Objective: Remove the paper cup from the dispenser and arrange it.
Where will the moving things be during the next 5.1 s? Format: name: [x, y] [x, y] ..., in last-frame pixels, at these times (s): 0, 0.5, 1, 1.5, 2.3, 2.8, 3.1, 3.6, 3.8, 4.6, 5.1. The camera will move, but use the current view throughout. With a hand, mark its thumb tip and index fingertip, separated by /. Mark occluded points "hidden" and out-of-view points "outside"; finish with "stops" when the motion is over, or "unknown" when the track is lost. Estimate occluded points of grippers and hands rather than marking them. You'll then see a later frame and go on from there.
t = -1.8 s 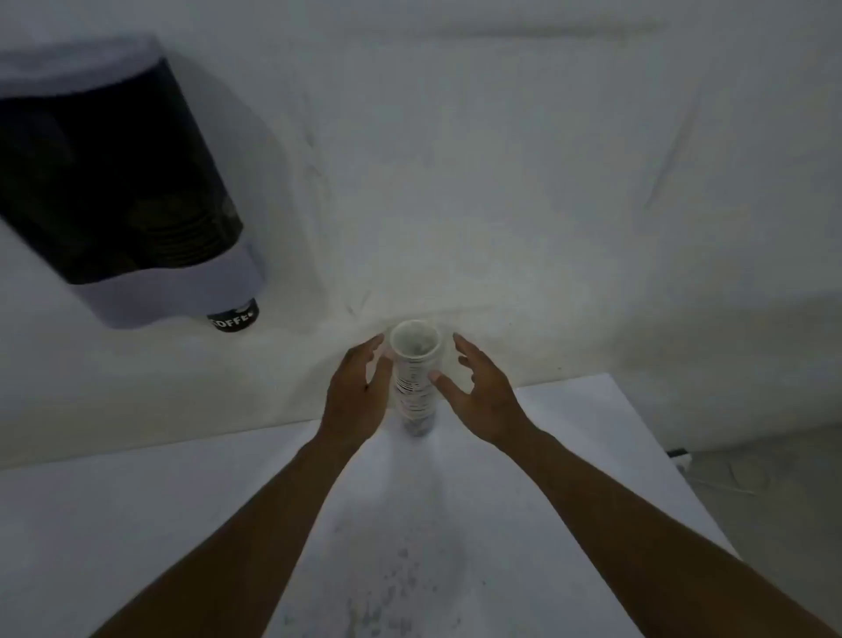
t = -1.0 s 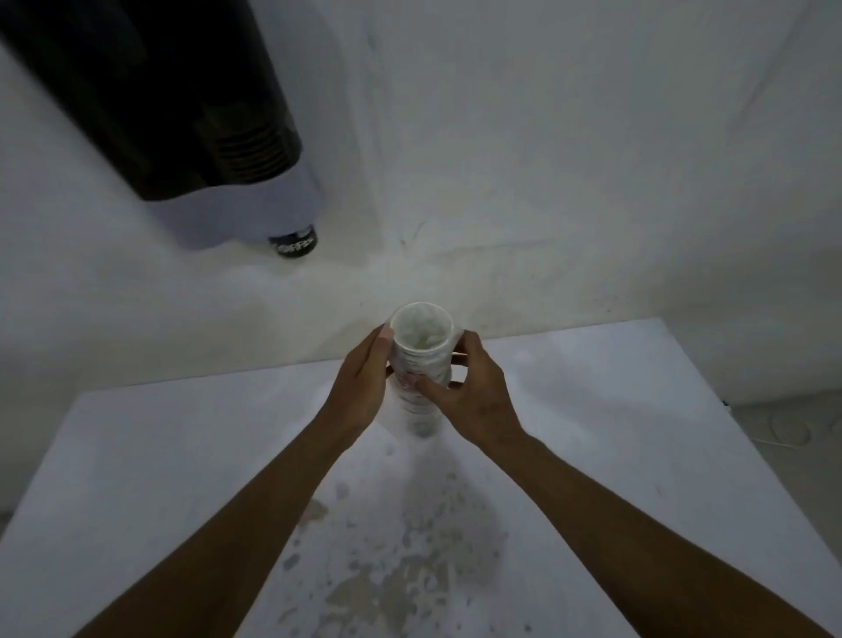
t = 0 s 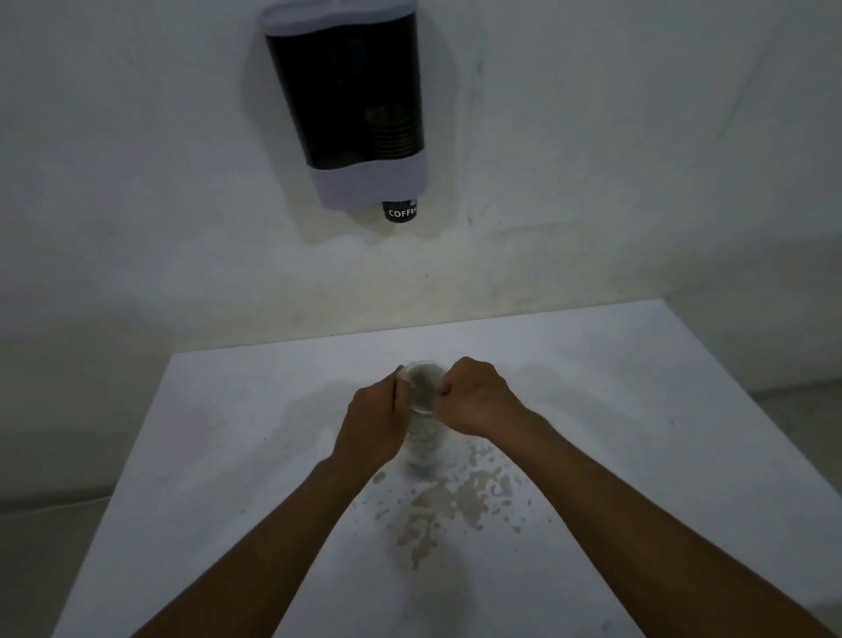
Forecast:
clear plastic wrapper: [424, 408] [431, 402] [418, 405] [415, 404] [415, 417] [414, 411] [412, 422] [407, 428] [409, 437] [413, 440] [416, 439]
left hand: [401, 370]/[415, 382] [429, 414]/[428, 390] [413, 421]/[409, 404] [399, 362]/[402, 375] [394, 417]/[392, 378] [383, 406]/[386, 392] [389, 419]/[397, 385] [381, 411]/[382, 405] [391, 425]/[390, 408] [410, 442]/[392, 401] [379, 414]/[382, 394]
right hand: [441, 400]/[445, 397] [459, 370]/[451, 376] [437, 373]/[433, 378] [425, 371]/[433, 368] [447, 379]/[424, 383] [439, 395]/[430, 371] [422, 419]/[436, 401] [435, 398]/[434, 401] [434, 412]/[434, 410] [448, 400]/[437, 386] [449, 406]/[437, 403]

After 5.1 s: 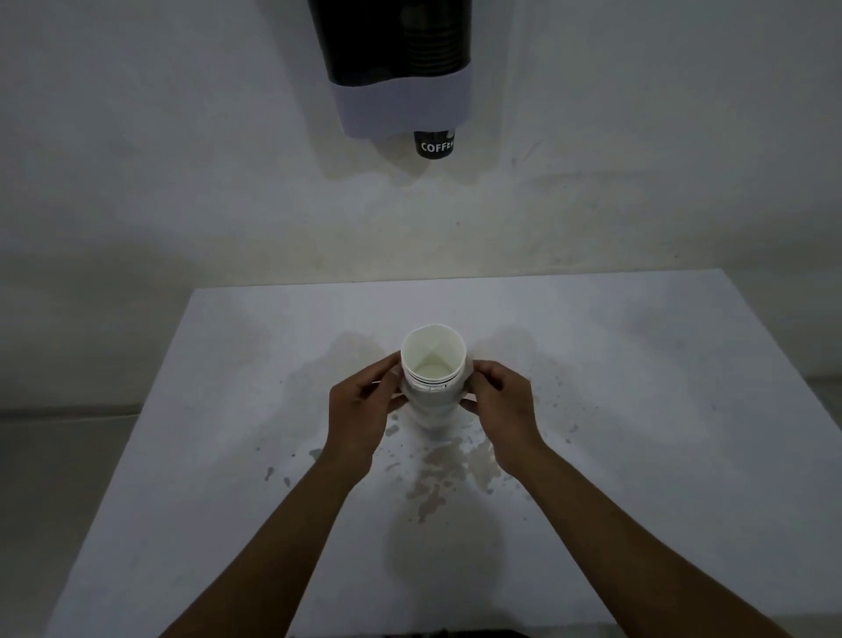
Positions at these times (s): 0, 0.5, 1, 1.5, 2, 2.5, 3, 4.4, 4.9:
clear plastic wrapper: [433, 401] [440, 408] [435, 407] [439, 404] [438, 407] [437, 412] [434, 417] [438, 425] [439, 423]
left hand: [395, 373]/[401, 352] [401, 393]/[403, 362] [416, 406]/[412, 361] [446, 410]/[423, 368] [442, 407]/[427, 363] [440, 412]/[425, 364] [437, 421]/[426, 378] [404, 411]/[406, 396] [407, 388]/[413, 388]
right hand: [472, 370]/[459, 366] [474, 375]/[464, 376] [443, 408]/[458, 357] [439, 402]/[459, 350] [444, 406]/[456, 358] [444, 411]/[448, 370] [456, 410]/[452, 370] [464, 398]/[458, 389] [469, 399]/[460, 393]

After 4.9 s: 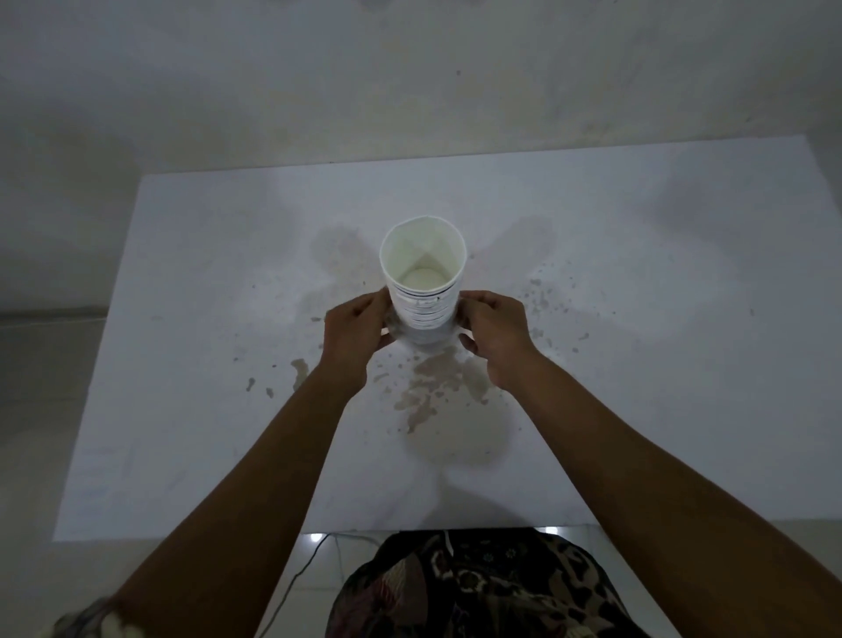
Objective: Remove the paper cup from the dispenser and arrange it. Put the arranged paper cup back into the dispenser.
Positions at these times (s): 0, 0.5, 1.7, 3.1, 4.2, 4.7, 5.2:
stack of paper cups with black printed base: [424, 285] [424, 285] [424, 285] [378, 318] [477, 275] [462, 287] [462, 287]
clear plastic wrapper: [426, 335] [424, 343] [436, 335] [425, 371] [398, 341] [462, 354] [604, 422]
left hand: [388, 296]/[396, 296] [384, 311]/[394, 291] [401, 324]/[401, 306] [417, 364]/[407, 341] [366, 356]/[368, 324] [436, 373]/[457, 375] [684, 551]/[683, 557]
right hand: [462, 309]/[451, 302] [453, 298]/[445, 308] [454, 315]/[442, 296] [399, 364]/[407, 301] [434, 326]/[481, 282] [483, 390]/[484, 361] [713, 555]/[705, 535]

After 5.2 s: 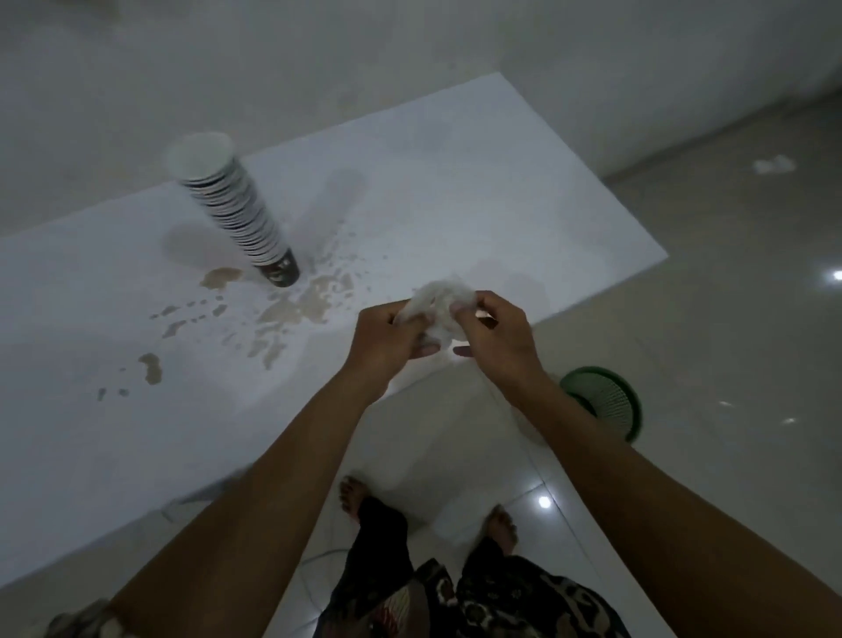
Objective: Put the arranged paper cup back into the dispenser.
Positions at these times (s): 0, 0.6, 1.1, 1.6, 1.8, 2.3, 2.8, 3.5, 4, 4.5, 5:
stack of paper cups with black printed base: [237, 213] [237, 213] [237, 213] [237, 213] [237, 213] [237, 213] [237, 213] [237, 213] [220, 188] [195, 126] [189, 137]
clear plastic wrapper: [437, 310] [588, 385] [632, 409] [605, 412] [605, 412] [605, 412] hidden hidden hidden hidden hidden
left hand: [435, 316]/[438, 321] [650, 389]/[676, 381] [706, 403]/[701, 395] [674, 380]/[657, 363] [687, 362]/[673, 343] [630, 249]/[618, 218] [330, 181]/[312, 133] [167, 191]/[155, 182] [180, 185]/[191, 171] [157, 115]/[169, 109] [107, 71]/[119, 70]
right hand: [454, 310]/[451, 304] [685, 393]/[662, 383] [734, 408]/[729, 392] [705, 391]/[698, 373] [710, 372]/[701, 354] [673, 256]/[664, 227] [411, 199]/[401, 155] [227, 226]/[250, 158] [214, 214]/[232, 174] [191, 157]/[214, 124] [127, 70]/[171, 33]

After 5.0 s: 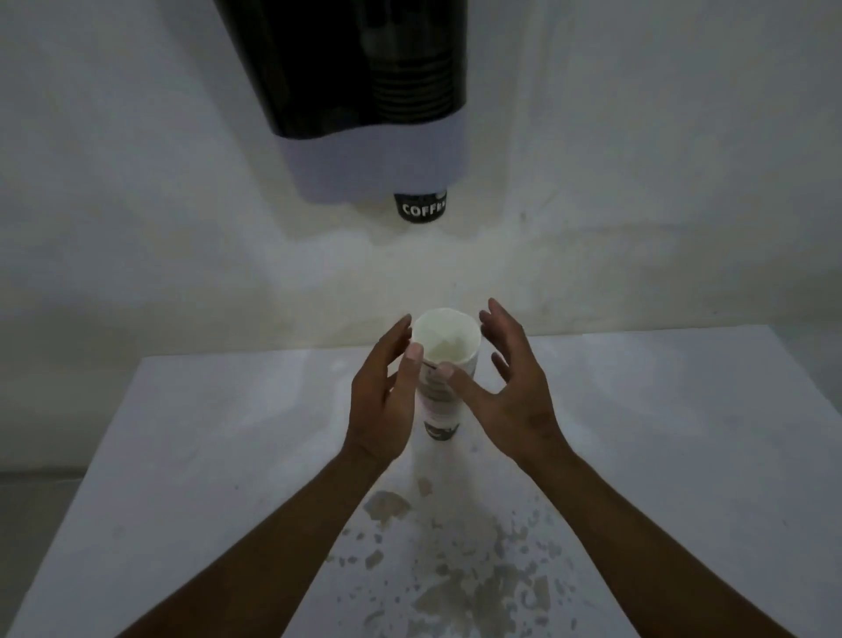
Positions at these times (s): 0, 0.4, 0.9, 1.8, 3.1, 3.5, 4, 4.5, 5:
stack of paper cups with black printed base: [443, 375] [443, 375] [443, 375] [443, 375] [443, 375] [443, 375] [443, 381] [445, 403] [442, 422]
stack of paper cups with pink printed base: hidden hidden hidden hidden hidden hidden hidden [448, 343] [466, 333]
lavender dispenser lid: hidden outside outside outside [312, 532] [322, 531] stops
left hand: [413, 343]/[412, 316] [313, 96]/[309, 73] outside [96, 80]/outside [279, 583]/[281, 555] [365, 494]/[354, 458] [457, 414]/[418, 345] [453, 405]/[431, 356] [457, 400]/[433, 344]
right hand: [443, 364]/[487, 301] [412, 113]/[460, 45] outside [276, 93]/[280, 26] [352, 571]/[352, 547] [439, 497]/[446, 471] [440, 394]/[475, 327] [437, 380]/[463, 324] [447, 367]/[477, 313]

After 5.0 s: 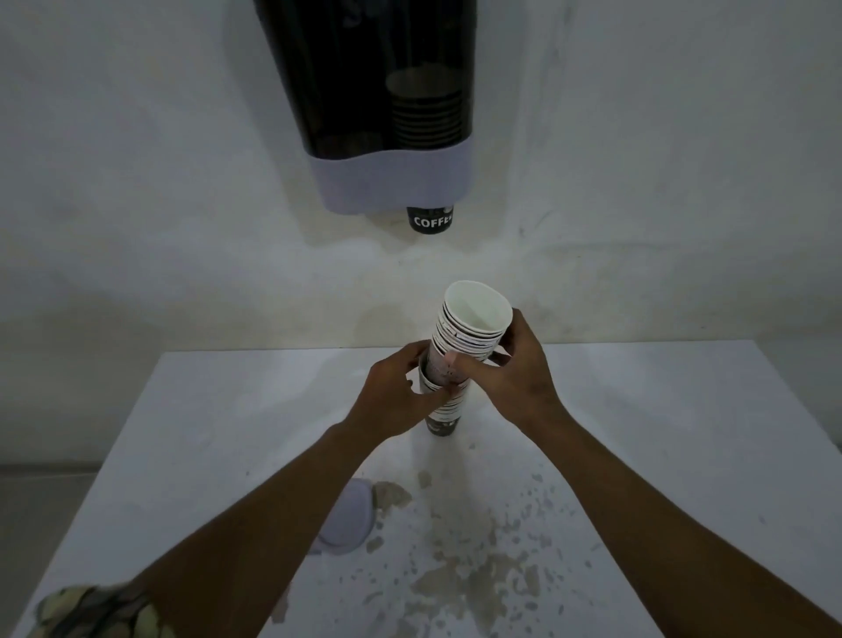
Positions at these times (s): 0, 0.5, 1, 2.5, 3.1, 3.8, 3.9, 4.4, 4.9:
stack of paper cups with black printed base: [443, 408] [442, 393] [442, 393] [442, 393] [442, 393] [435, 371] [434, 365] [416, 316] [283, 121]
stack of paper cups with pink printed base: [467, 333] [491, 162] outside [425, 58] stops
left hand: [457, 389]/[437, 339] [399, 194]/[382, 132] outside [378, 23]/outside [445, 351]/[436, 308] [450, 346]/[416, 326] [438, 326]/[407, 322] [421, 310]/[394, 281] [351, 167]/[287, 74]
right hand: [449, 358]/[478, 310] [472, 151]/[596, 20] outside outside [478, 339]/[477, 303] [445, 421]/[457, 364] [445, 423]/[453, 362] [437, 379]/[420, 329] [360, 247]/[356, 149]

